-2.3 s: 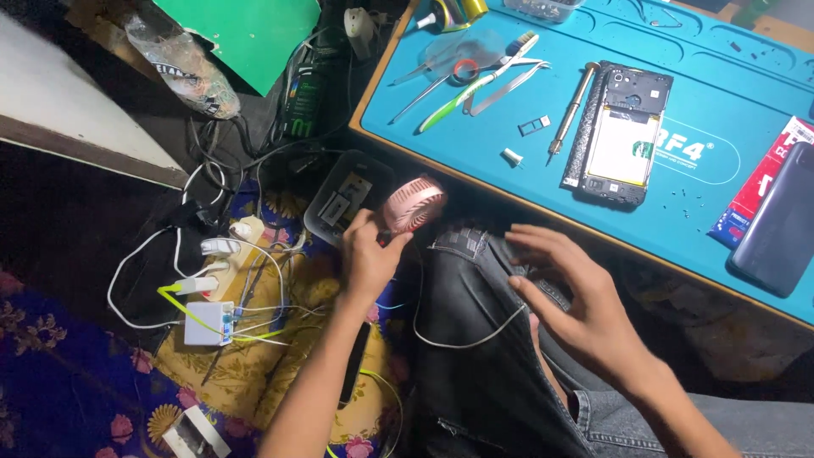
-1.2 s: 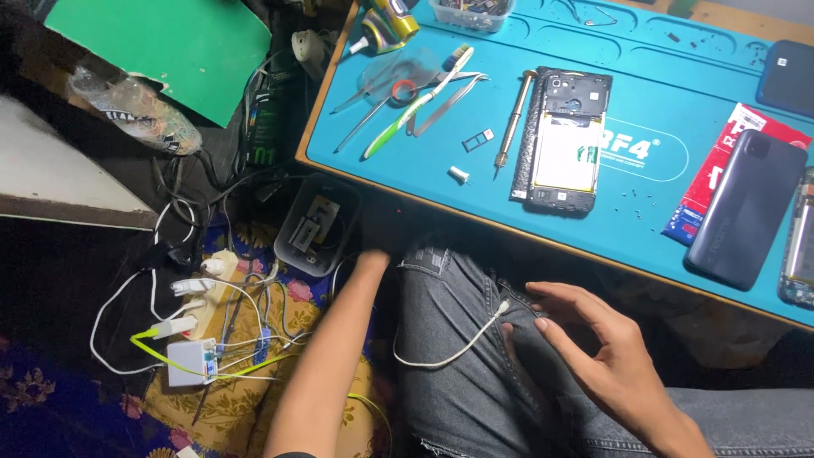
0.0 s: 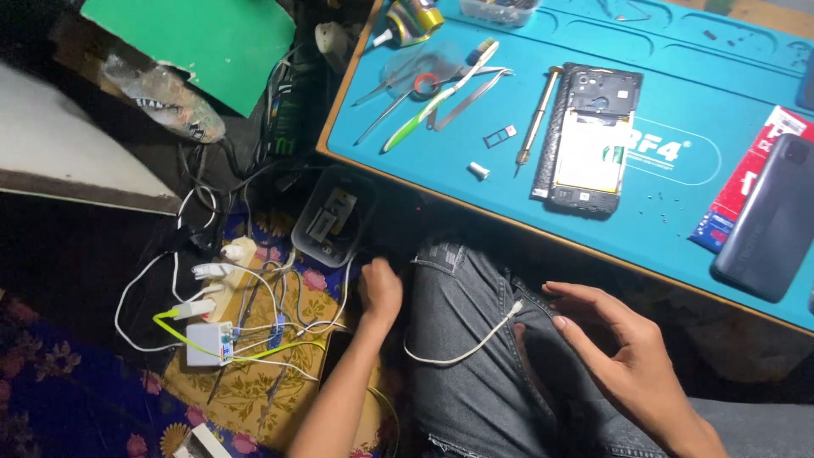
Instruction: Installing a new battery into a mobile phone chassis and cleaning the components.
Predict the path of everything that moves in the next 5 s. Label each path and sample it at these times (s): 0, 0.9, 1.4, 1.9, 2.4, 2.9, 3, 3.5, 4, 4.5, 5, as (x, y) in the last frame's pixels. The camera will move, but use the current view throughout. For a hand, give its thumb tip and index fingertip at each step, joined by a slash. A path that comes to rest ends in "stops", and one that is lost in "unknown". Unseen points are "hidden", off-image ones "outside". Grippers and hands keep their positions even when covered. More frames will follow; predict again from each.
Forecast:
open black phone with exposed battery: (593, 141) (593, 141) (593, 141) (593, 141) (600, 139) (662, 152) (693, 174) (763, 277) outside (766, 272) (786, 293)
left hand: (392, 277)/(389, 275) (396, 239)/(396, 235) (420, 227)/(416, 259) (644, 192)/(591, 123) (629, 187)/(579, 109) (718, 187)/(650, 115) (756, 230)/(682, 124) (686, 242)/(696, 253) (491, 178)/(481, 164) (501, 188)/(501, 186) (520, 188)/(519, 184)
right hand: (557, 323)/(545, 290) (558, 327)/(546, 291) (624, 265)/(617, 241) (737, 228)/(731, 200) (718, 184)/(719, 147) (682, 161)/(664, 136) (715, 179)/(695, 154) (813, 282)/(803, 239) outside (808, 276)/(812, 235) outside

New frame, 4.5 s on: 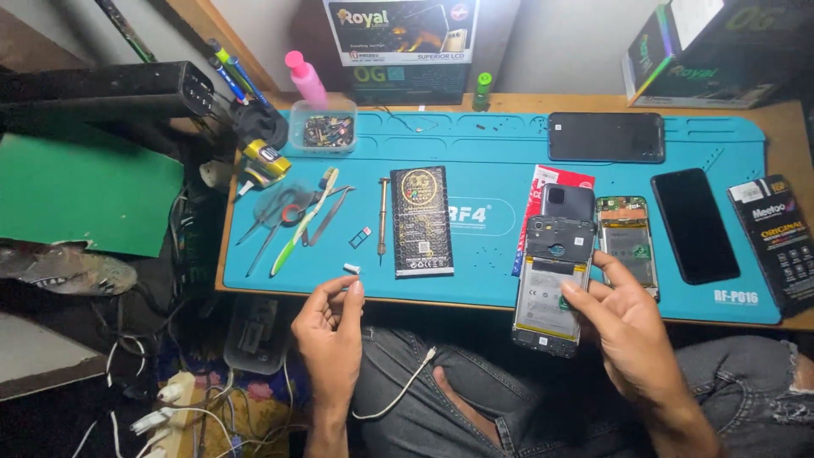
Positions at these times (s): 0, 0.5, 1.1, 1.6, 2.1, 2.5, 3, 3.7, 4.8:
open black phone with exposed battery: (553, 286) (579, 291) (678, 274) outside outside (739, 324) (502, 307) (489, 298) (522, 298)
white tissue: hidden hidden hidden hidden (691, 344) (585, 417) (465, 362) (438, 344) hidden
left hand: (357, 285)/(360, 281) (370, 282)/(372, 276) (438, 302)/(440, 298) (601, 360)/(596, 359) (683, 358)/(679, 354) (547, 349)/(549, 362) (495, 359)/(505, 341) (460, 332)/(461, 327) (469, 328)/(469, 330)
right hand: (568, 286)/(571, 252) (600, 310)/(606, 258) (685, 290)/(704, 239) outside outside (776, 337)/outside (497, 333)/(491, 327) (477, 326)/(474, 326) (518, 315)/(560, 231)

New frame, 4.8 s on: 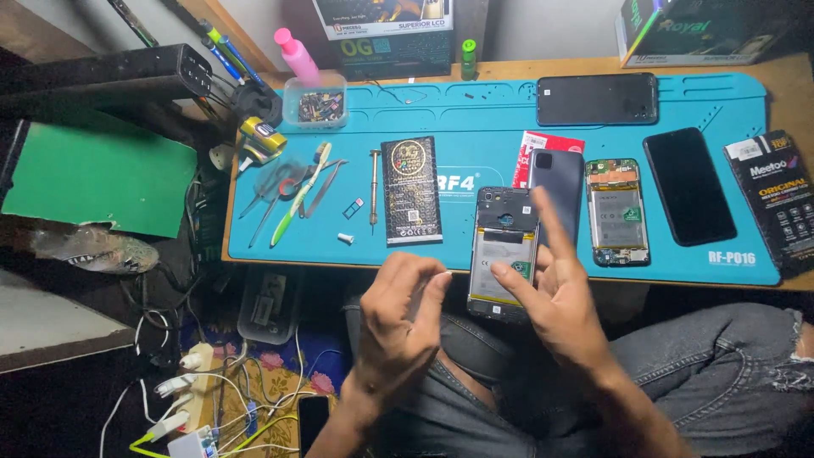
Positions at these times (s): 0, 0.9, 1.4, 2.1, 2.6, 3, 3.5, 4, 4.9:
open black phone with exposed battery: (502, 254) (534, 262) (556, 277) (551, 287) (551, 289) (549, 286) (545, 273) (537, 264) (536, 261)
white tissue: hidden (461, 307) (481, 271) (498, 260) (498, 259) (498, 260) (483, 251) (479, 253) (490, 265)
left hand: (442, 276)/(444, 280) (463, 256)/(475, 269) (496, 252)/(496, 243) (503, 247)/(506, 244) (503, 246)/(507, 242) (507, 242)/(510, 239) (503, 244)/(506, 241) (495, 240)/(497, 241) (502, 237)/(507, 233)
right hand: (496, 268)/(539, 188) (534, 249)/(525, 212) (538, 268)/(522, 257) (540, 277)/(525, 259) (539, 280)/(524, 258) (535, 278)/(519, 261) (532, 277)/(514, 272) (516, 264)/(493, 235) (522, 265)/(496, 228)

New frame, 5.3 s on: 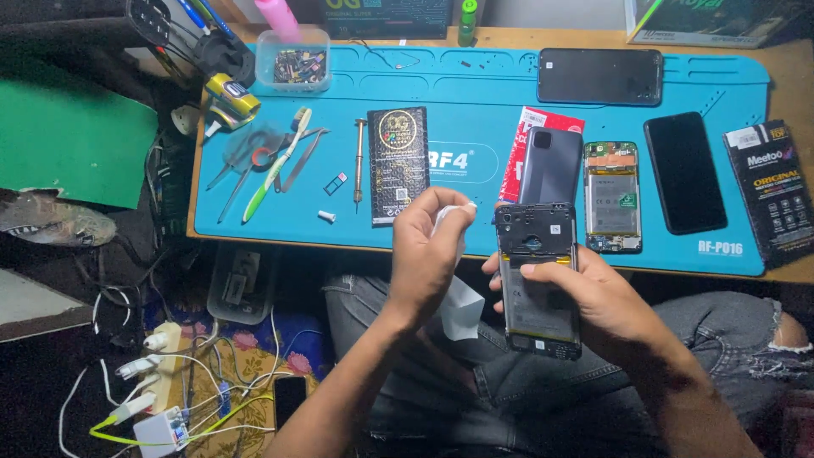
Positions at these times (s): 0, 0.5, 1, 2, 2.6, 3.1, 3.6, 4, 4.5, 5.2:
open black phone with exposed battery: (539, 280) (545, 266) (559, 236) (551, 269) (543, 275) (539, 275) (536, 277) (532, 276) (525, 255) (549, 265)
white tissue: (458, 295) (464, 283) (480, 240) (438, 273) (478, 237) (481, 235) (483, 237) (483, 233) (499, 304) (476, 281)
left hand: (470, 217)/(478, 218) (481, 191)/(498, 203) (510, 237)/(500, 211) (459, 245)/(467, 277) (478, 238)/(490, 215) (484, 229)/(490, 218) (486, 228)/(492, 215) (486, 228)/(492, 215) (492, 220)/(495, 224) (495, 221)/(486, 196)
right hand: (517, 272)/(499, 258) (530, 247)/(512, 187) (515, 231)/(518, 186) (508, 270)/(501, 249) (503, 272)/(502, 254) (502, 284)/(506, 246) (503, 288)/(501, 252) (502, 283)/(494, 251) (510, 258)/(489, 210) (511, 261)/(508, 243)

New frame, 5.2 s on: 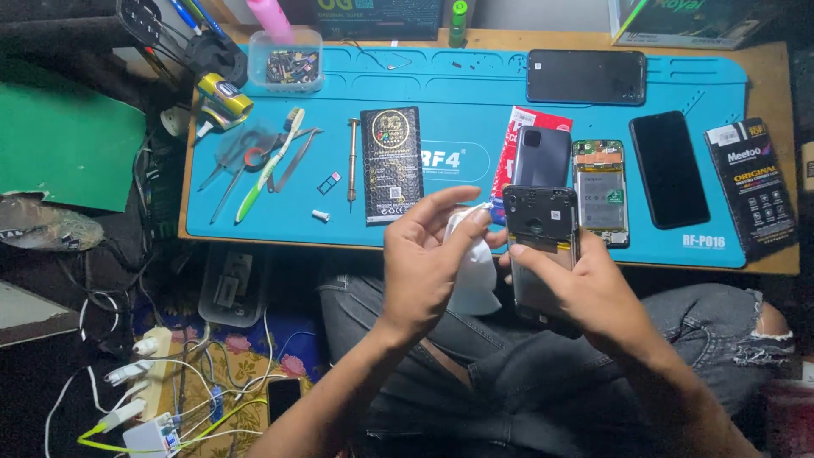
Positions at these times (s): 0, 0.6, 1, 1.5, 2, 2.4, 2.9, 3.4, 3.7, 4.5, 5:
open black phone with exposed battery: (544, 258) (545, 269) (541, 268) (536, 267) (533, 265) (533, 266) (529, 256) (528, 258) (527, 256) (542, 259) (552, 251)
white tissue: (473, 274) (468, 282) (467, 293) (463, 240) (475, 238) (475, 239) (464, 243) (467, 241) (472, 239) (452, 284) (405, 160)
left hand: (492, 214)/(483, 191) (460, 223)/(474, 242) (461, 220)/(477, 244) (476, 221)/(484, 214) (491, 220)/(493, 215) (491, 223)/(496, 216) (486, 220)/(492, 212) (486, 220)/(489, 215) (489, 221)/(492, 216) (469, 204)/(472, 207) (375, 57)/(380, 65)
right hand: (507, 254)/(504, 237) (508, 264)/(492, 251) (508, 263)/(496, 249) (503, 266)/(498, 240) (507, 269)/(501, 236) (508, 268)/(501, 236) (497, 257)/(483, 238) (500, 259)/(487, 235) (500, 258)/(481, 234) (509, 245)/(494, 232) (544, 244)/(543, 212)

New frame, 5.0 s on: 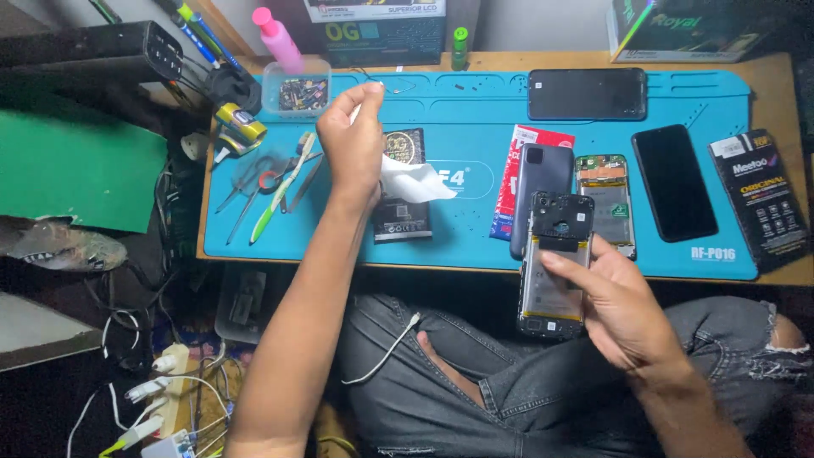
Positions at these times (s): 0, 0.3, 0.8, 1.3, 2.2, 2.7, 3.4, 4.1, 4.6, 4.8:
open black phone with exposed battery: (556, 265) (580, 266) (592, 278) (591, 283) (546, 260) (554, 252) (537, 242) (524, 239) (522, 242) (518, 243)
white tissue: (410, 179) (397, 159) (387, 155) stops
left hand: (378, 84)/(383, 91) (372, 121)/(343, 99) (531, 226)/(535, 209) (537, 227)/(544, 214) (530, 272)/(523, 233) (525, 279)/(519, 251) (508, 279)/(502, 255) (496, 281)/(490, 250) (491, 282)/(484, 254) (488, 284)/(482, 256)
right hand: (547, 258)/(545, 227) (589, 255)/(544, 222) (612, 248)/(522, 261) (602, 255)/(529, 268) (554, 279)/(569, 211) (570, 267)/(580, 207) (561, 264)/(570, 200) (550, 258)/(549, 201) (549, 255)/(548, 202) (546, 254)/(542, 204)

